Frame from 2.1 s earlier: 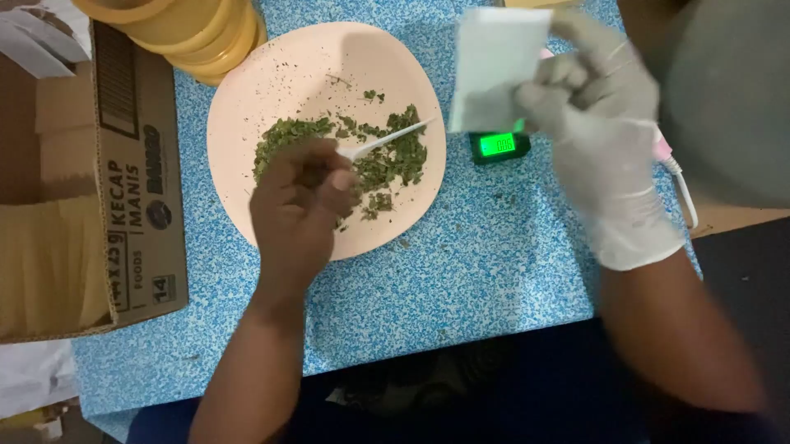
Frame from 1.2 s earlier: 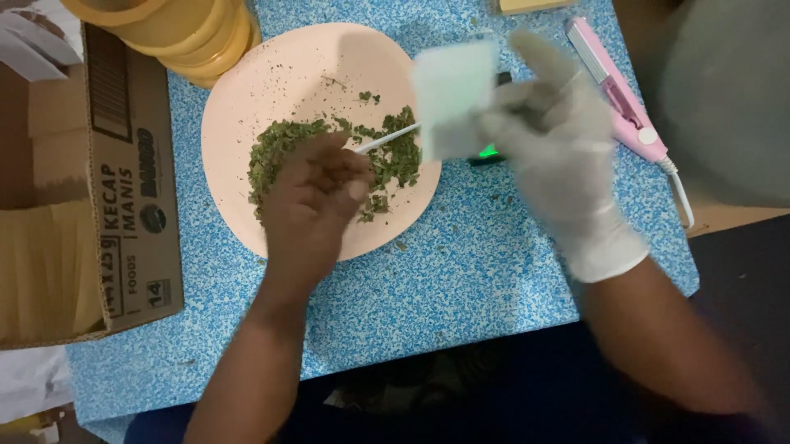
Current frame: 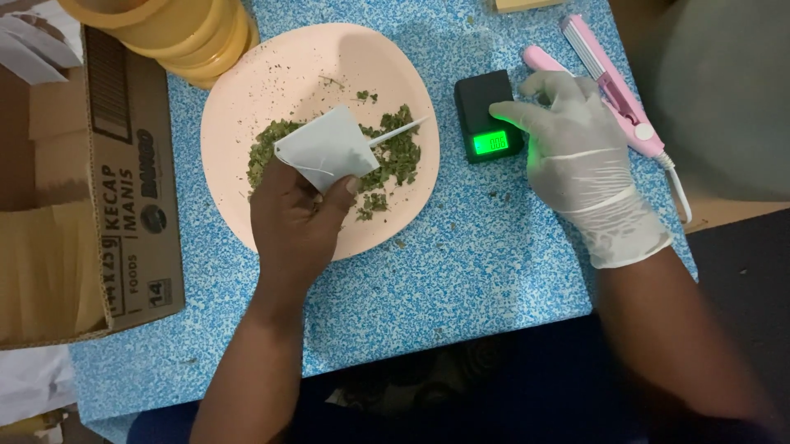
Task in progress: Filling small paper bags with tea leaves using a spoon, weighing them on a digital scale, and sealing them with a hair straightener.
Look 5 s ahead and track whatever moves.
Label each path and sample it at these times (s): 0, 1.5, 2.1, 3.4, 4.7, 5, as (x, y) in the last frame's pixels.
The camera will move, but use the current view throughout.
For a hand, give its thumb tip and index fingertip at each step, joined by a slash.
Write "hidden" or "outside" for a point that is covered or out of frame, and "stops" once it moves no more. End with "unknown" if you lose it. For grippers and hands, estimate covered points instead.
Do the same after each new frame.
white paper tea bag: (327, 149) (324, 147) (326, 147) (382, 173) (489, 78) (489, 84)
left hand: (354, 181)/(324, 143) (351, 182)/(325, 140) (350, 181)/(323, 143) (405, 206)/(384, 167) (368, 184)/(354, 147) (368, 185)/(355, 149)
right hand: (550, 134)/(501, 104) (569, 111)/(521, 121) (553, 117)/(520, 121) (424, 192)/(424, 147) (515, 99)/(520, 47) (532, 87)/(526, 55)

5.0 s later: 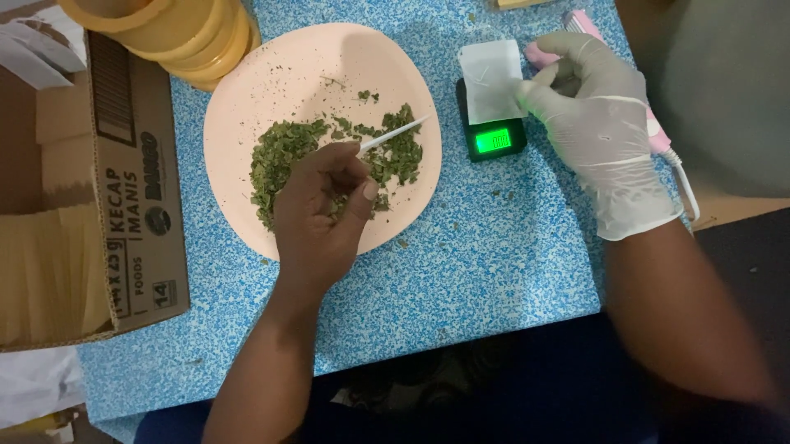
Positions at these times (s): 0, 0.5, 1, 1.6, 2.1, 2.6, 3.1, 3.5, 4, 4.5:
left hand: (370, 185)/(356, 149) (369, 183)/(356, 149) (370, 186)/(355, 148) (369, 184)/(356, 149) (367, 184)/(356, 149) (367, 184)/(354, 150) (365, 183)/(354, 147) (350, 177)/(336, 142) (298, 162)/(277, 134) (259, 151)/(235, 121)
right hand: (535, 84)/(529, 51) (545, 48)/(564, 26) (547, 48)/(565, 23) (543, 49)/(565, 24) (545, 50)/(562, 23) (543, 49)/(564, 24) (540, 51)/(561, 20) (512, 28)/(485, 12) (513, 37)/(480, 23) (522, 42)/(493, 25)

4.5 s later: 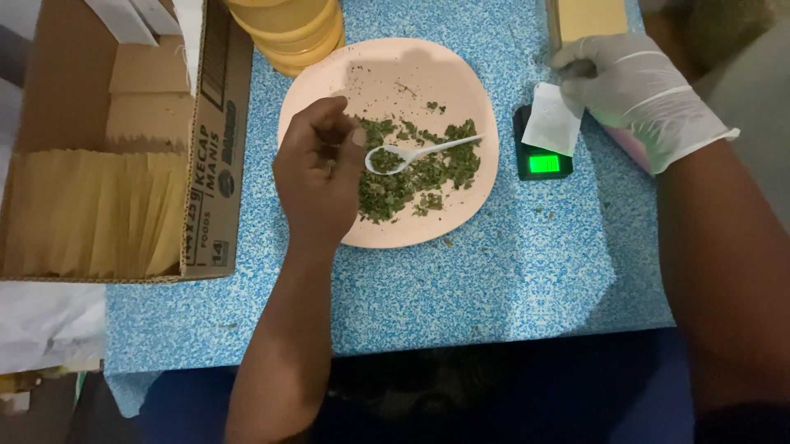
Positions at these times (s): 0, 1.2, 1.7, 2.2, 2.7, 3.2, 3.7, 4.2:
white paper tea bag: (553, 120) (328, 123) (334, 124) (335, 125) (338, 129) stops
left hand: (356, 133)/(344, 103) (319, 120)/(316, 115) (317, 120)/(328, 118) (320, 121)/(323, 130) (322, 120)/(329, 134) (325, 119)/(328, 137) (327, 120)/(334, 130) (326, 121)/(326, 139)
right hand: (579, 86)/(553, 68) (416, 125)/(405, 109) (422, 146)/(426, 139) (433, 135)/(430, 135) (435, 142)/(433, 139) stops

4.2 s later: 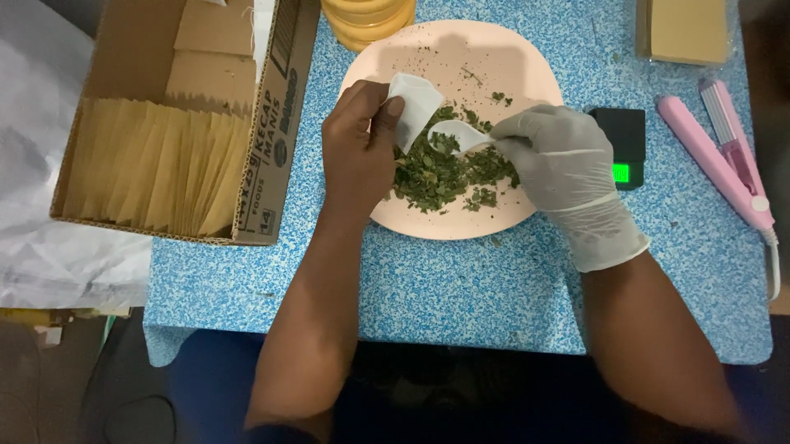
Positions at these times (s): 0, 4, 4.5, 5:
white paper tea bag: (412, 110) (444, 125) (379, 96) (439, 107)
white plastic spoon: (479, 137) (494, 73) (470, 137) hidden
left hand: (396, 98)/(391, 119) (451, 159)/(430, 87) (423, 130)/(373, 55) (442, 156)/(411, 61)
right hand: (502, 138)/(494, 133) (569, 7)/(580, 23) (484, 126)/(485, 119) (460, 129)/(462, 108)

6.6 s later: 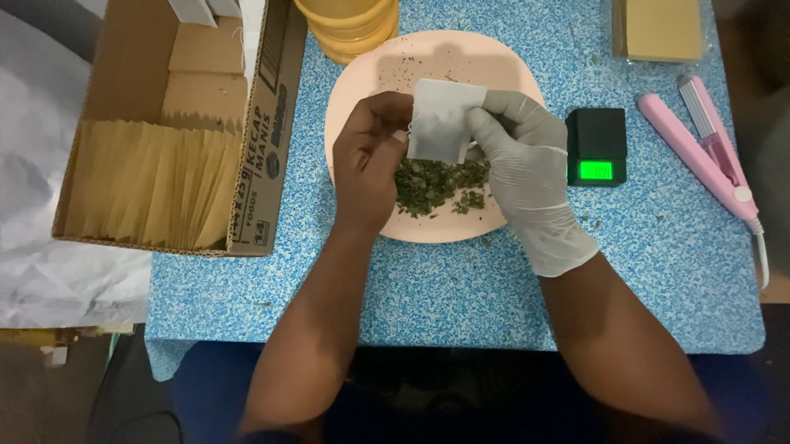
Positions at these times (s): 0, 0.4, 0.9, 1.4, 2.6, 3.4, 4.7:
left hand: (399, 126)/(413, 100) (415, 127)/(415, 116) (432, 131)/(412, 93) (430, 126)/(428, 112) (427, 133)/(419, 114) stops
right hand: (468, 110)/(467, 102) (471, 108)/(468, 102) (468, 109)/(466, 105) (468, 109)/(465, 103) (631, 127)/(610, 105) (629, 126)/(610, 105) (632, 162)/(645, 94)

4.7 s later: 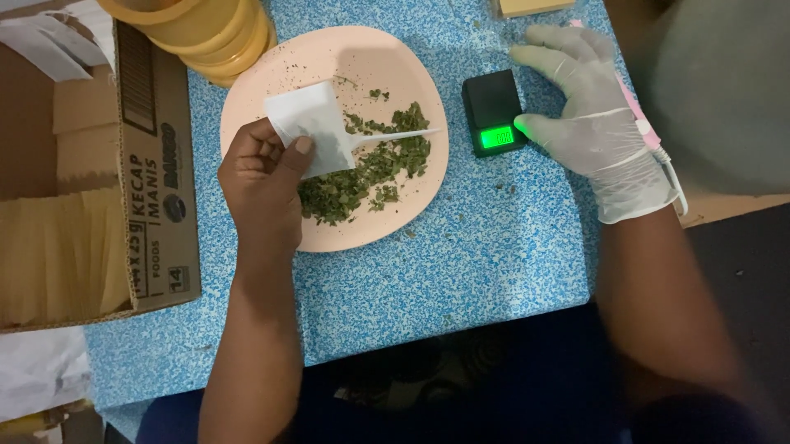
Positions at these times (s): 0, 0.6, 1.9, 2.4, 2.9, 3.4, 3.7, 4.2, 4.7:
white paper tea bag: (310, 130) (314, 131) (450, 85) (511, 63) (497, 75) (497, 79) stops
left hand: (306, 141)/(293, 124) (311, 143)/(299, 127) (362, 162)/(339, 125) (349, 157)/(326, 121) stops
right hand: (525, 121)/(513, 52) (538, 90)/(536, 35) (474, 106)/(483, 41) (530, 71)/(549, 14) (519, 82)/(533, 29) (516, 86)/(529, 35) (529, 75)/(531, 51) (537, 55)/(543, 44) (535, 52)/(546, 42)

